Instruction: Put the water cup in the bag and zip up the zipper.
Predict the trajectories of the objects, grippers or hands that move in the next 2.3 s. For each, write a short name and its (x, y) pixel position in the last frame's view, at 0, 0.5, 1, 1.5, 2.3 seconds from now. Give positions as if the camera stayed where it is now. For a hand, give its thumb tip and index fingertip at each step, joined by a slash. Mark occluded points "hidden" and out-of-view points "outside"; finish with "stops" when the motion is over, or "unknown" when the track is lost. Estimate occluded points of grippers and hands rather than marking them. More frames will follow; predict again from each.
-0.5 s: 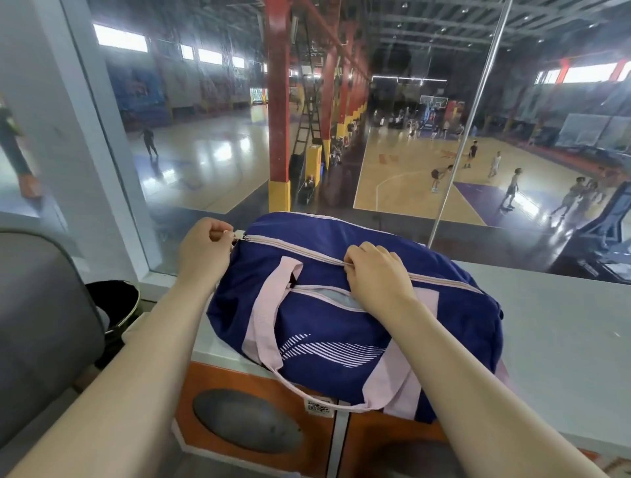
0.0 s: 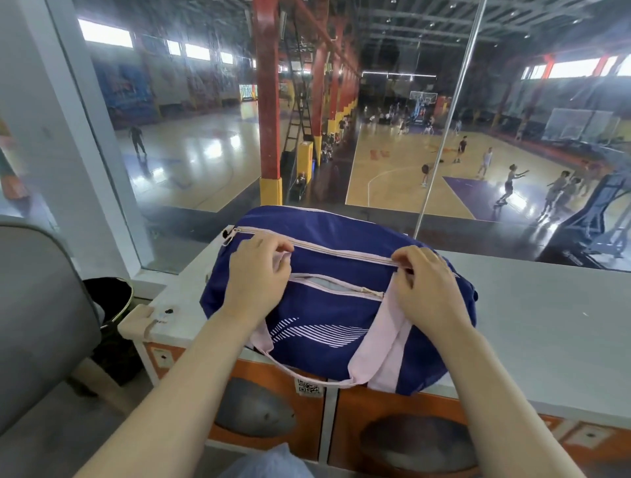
left hand: (287, 254)/(291, 247) (374, 290)/(376, 281) (372, 289)/(368, 285) (375, 285)/(373, 287) (299, 267)/(297, 269)
right hand: (405, 267)/(391, 257) (408, 294)/(411, 283) (397, 302)/(392, 284) (387, 297)/(384, 280) (389, 294)/(388, 293)

